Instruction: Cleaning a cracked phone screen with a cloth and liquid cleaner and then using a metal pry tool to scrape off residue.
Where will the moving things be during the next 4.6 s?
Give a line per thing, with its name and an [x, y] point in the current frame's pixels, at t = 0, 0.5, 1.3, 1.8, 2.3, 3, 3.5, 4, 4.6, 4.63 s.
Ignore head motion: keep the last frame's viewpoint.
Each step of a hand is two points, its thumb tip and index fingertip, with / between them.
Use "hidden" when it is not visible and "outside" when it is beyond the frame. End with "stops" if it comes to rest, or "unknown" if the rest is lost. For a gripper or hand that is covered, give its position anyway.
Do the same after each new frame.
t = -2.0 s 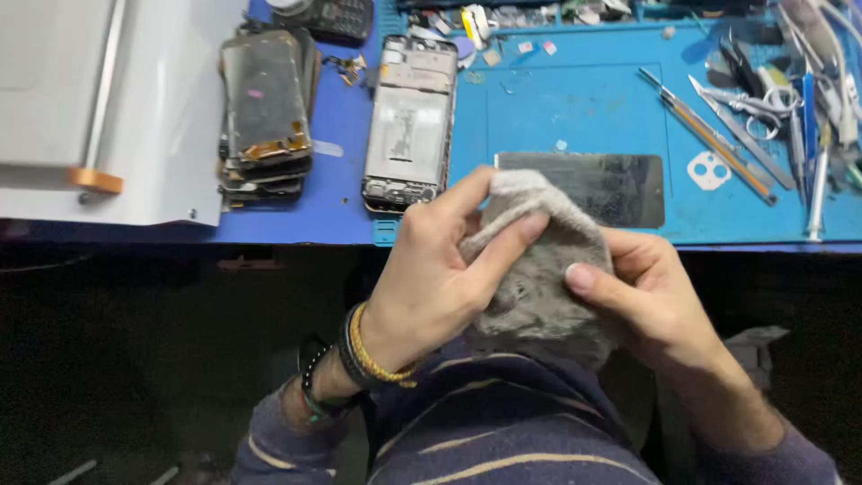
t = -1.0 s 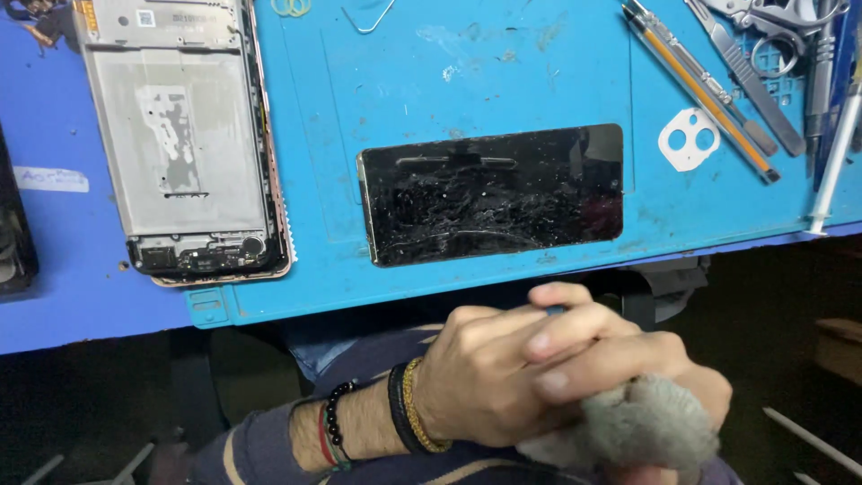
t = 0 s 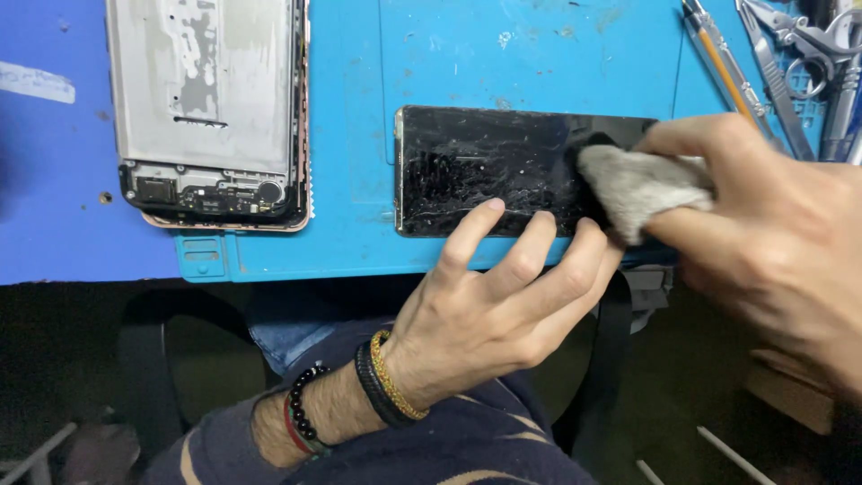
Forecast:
grey cleaning cloth: [640, 189] [630, 173] [628, 167] [635, 167] [646, 170] [617, 169] [667, 149] [644, 153] [637, 164] [628, 158]
left hand: [577, 280]/[607, 244] [576, 281]/[613, 244] [570, 284]/[615, 240] [569, 282]/[613, 240] [567, 283]/[612, 239] [557, 286]/[593, 248] [520, 290]/[564, 254] [537, 296]/[575, 247] [527, 301]/[570, 267] [527, 304]/[568, 266]
right hand: [693, 226]/[640, 193] [673, 197]/[624, 180] [673, 203]/[635, 184] [677, 204]/[632, 178] [683, 207]/[645, 185] [670, 215]/[623, 186] [711, 185]/[670, 169] [702, 203]/[667, 185] [614, 217]/[588, 192] [614, 214]/[588, 190]

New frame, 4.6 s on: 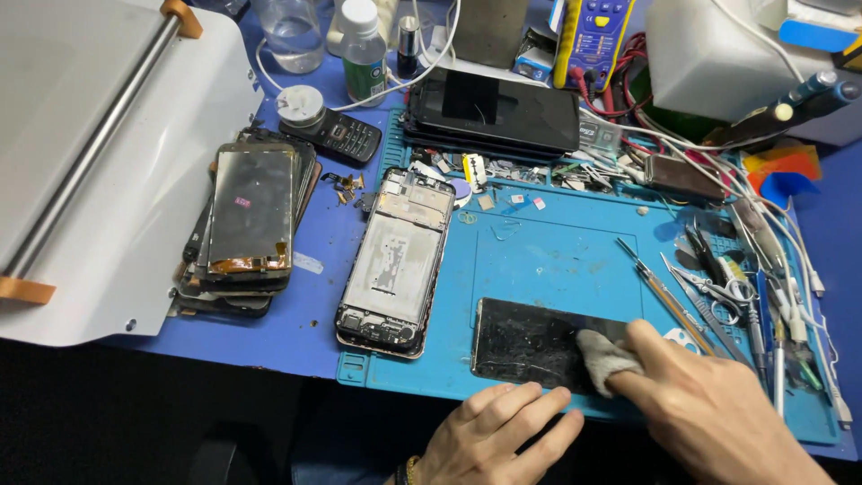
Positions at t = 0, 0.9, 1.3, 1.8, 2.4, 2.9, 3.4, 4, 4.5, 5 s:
grey cleaning cloth: [606, 358] [625, 377] [571, 357] [589, 359] [607, 361] [615, 372] [596, 369] [570, 351] [584, 354] [587, 366]
left hand: [547, 446]/[571, 418] [540, 452]/[564, 425] [536, 445]/[560, 417] [538, 446]/[560, 421] [538, 448]/[558, 427] [538, 443]/[560, 427] [533, 442]/[554, 425] stops
right hand: [603, 395]/[584, 376] [659, 404]/[629, 388] [610, 388]/[587, 378] [630, 392]/[593, 373] [647, 396]/[609, 374] [657, 406]/[616, 383] [636, 402]/[594, 378] [610, 384]/[574, 364] [633, 394]/[590, 370] [636, 405]/[586, 375]

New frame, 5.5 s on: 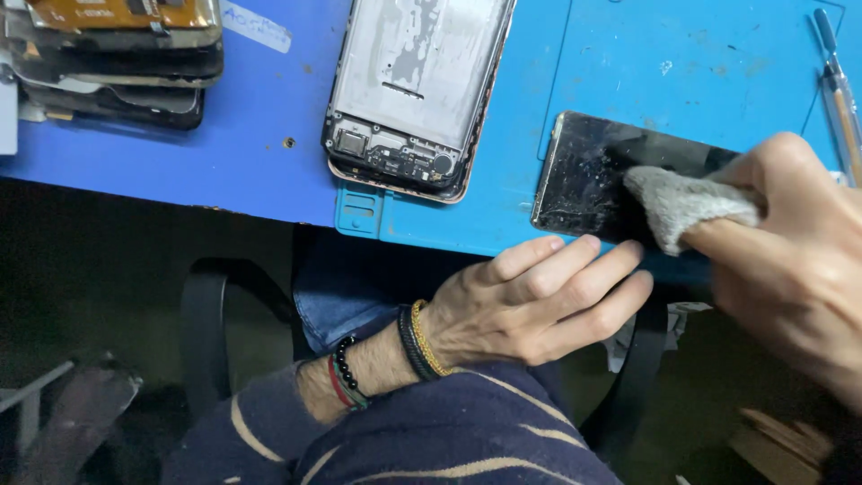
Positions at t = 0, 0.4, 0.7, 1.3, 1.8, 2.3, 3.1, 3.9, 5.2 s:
grey cleaning cloth: [684, 203] [688, 206] [701, 214] [660, 181] [652, 177] [646, 176] [640, 179] [635, 177] [644, 193]
right hand: [724, 237]/[672, 206] [746, 261]/[675, 210] [742, 258]/[695, 234] [701, 224]/[643, 188] [701, 220]/[641, 188] [687, 217]/[651, 200] [684, 223]/[656, 204] [681, 230]/[659, 207] [687, 239]/[657, 217]

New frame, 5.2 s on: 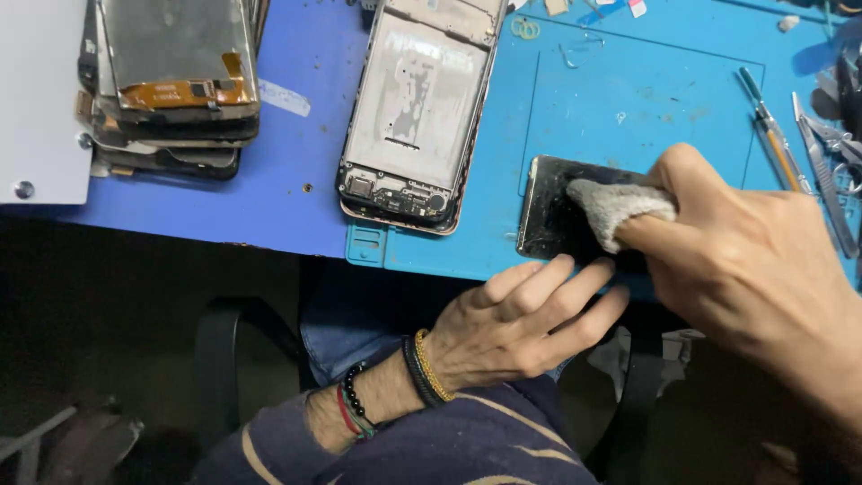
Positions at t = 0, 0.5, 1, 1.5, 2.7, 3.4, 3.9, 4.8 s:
grey cleaning cloth: [617, 207] [617, 190] [614, 195] [593, 207] [634, 222] [608, 213] [600, 214] [583, 197]
left hand: [575, 314]/[620, 288] [572, 316]/[612, 288] [571, 319]/[608, 287] [568, 316]/[605, 289] stops
right hand: [657, 246]/[630, 228] [654, 222]/[623, 212] [658, 237]/[620, 219] [639, 252]/[608, 224] [672, 250]/[629, 235] [651, 247]/[603, 221] [642, 250]/[602, 230] [613, 238]/[592, 219]

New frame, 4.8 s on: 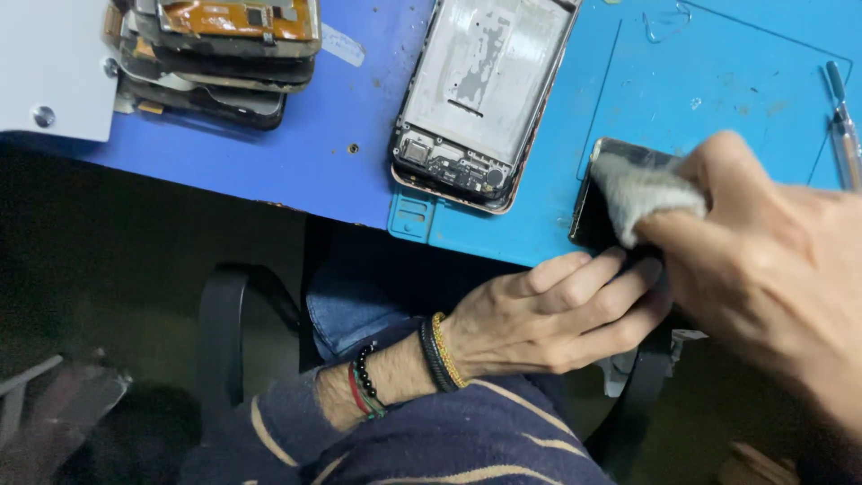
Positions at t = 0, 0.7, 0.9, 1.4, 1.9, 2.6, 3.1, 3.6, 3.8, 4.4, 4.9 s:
grey cleaning cloth: [641, 194] [742, 224] [732, 199] [808, 191] [854, 192] outside [839, 88] [709, 192] [708, 186] [671, 164] [662, 155]
cracked black phone screen: [688, 213] [688, 213] [688, 213] [688, 213] [705, 221] [755, 204] [728, 136] [710, 151] stops
left hand: [607, 325]/[652, 294] [572, 305]/[598, 269] [576, 302]/[605, 264] [581, 307]/[611, 263] [605, 326]/[622, 260] [602, 311]/[619, 271] [665, 289]/[705, 232] [647, 247]/[674, 194] [640, 246]/[656, 194] [628, 252]/[636, 213] [623, 244]/[640, 205]
right hand: [668, 241]/[649, 219] [702, 284]/[739, 256] [715, 254]/[721, 229] [777, 247]/[787, 212] [803, 249]/[815, 209] [751, 261]/[844, 139] [718, 206]/[810, 66] [734, 234]/[707, 199] [745, 226]/[696, 191] [701, 213]/[659, 193] [699, 204]/[656, 188]

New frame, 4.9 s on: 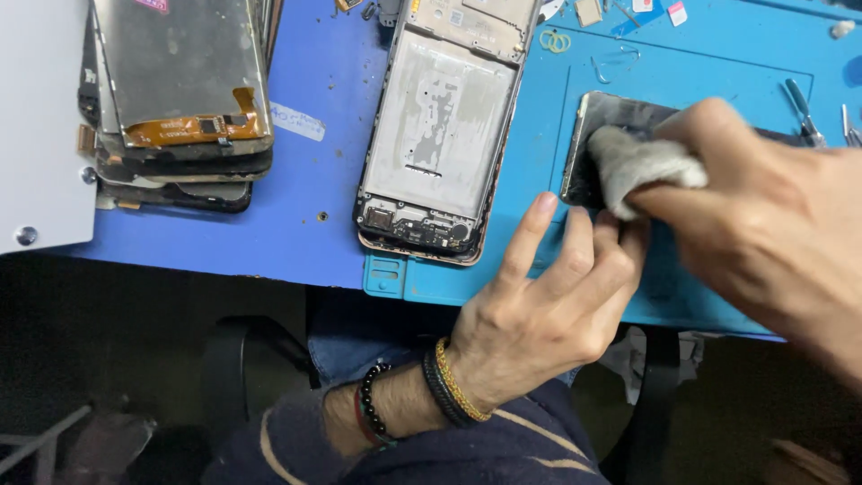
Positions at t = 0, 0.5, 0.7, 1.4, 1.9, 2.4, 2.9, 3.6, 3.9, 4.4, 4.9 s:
grey cleaning cloth: [641, 166] [637, 185] [645, 174] [632, 194] [643, 170] [662, 147] [672, 148] [664, 195] [677, 196] [858, 290] outside
left hand: [604, 265]/[617, 226] [600, 276]/[606, 251] [607, 273]/[610, 242] [610, 279]/[605, 261] [628, 275]/[638, 241] [625, 288]/[639, 247] [623, 286]/[642, 244] [600, 277]/[627, 238] [597, 275]/[621, 235] [602, 300]/[642, 256] outside
right hand: [682, 211]/[638, 198] [693, 221]/[640, 202] [696, 218]/[641, 199] [696, 236]/[638, 211] [698, 225]/[658, 198] [718, 202]/[670, 175] [697, 232]/[657, 199] [702, 234]/[653, 205] [732, 231]/[666, 206] [783, 319]/[773, 274] outside/[604, 447]

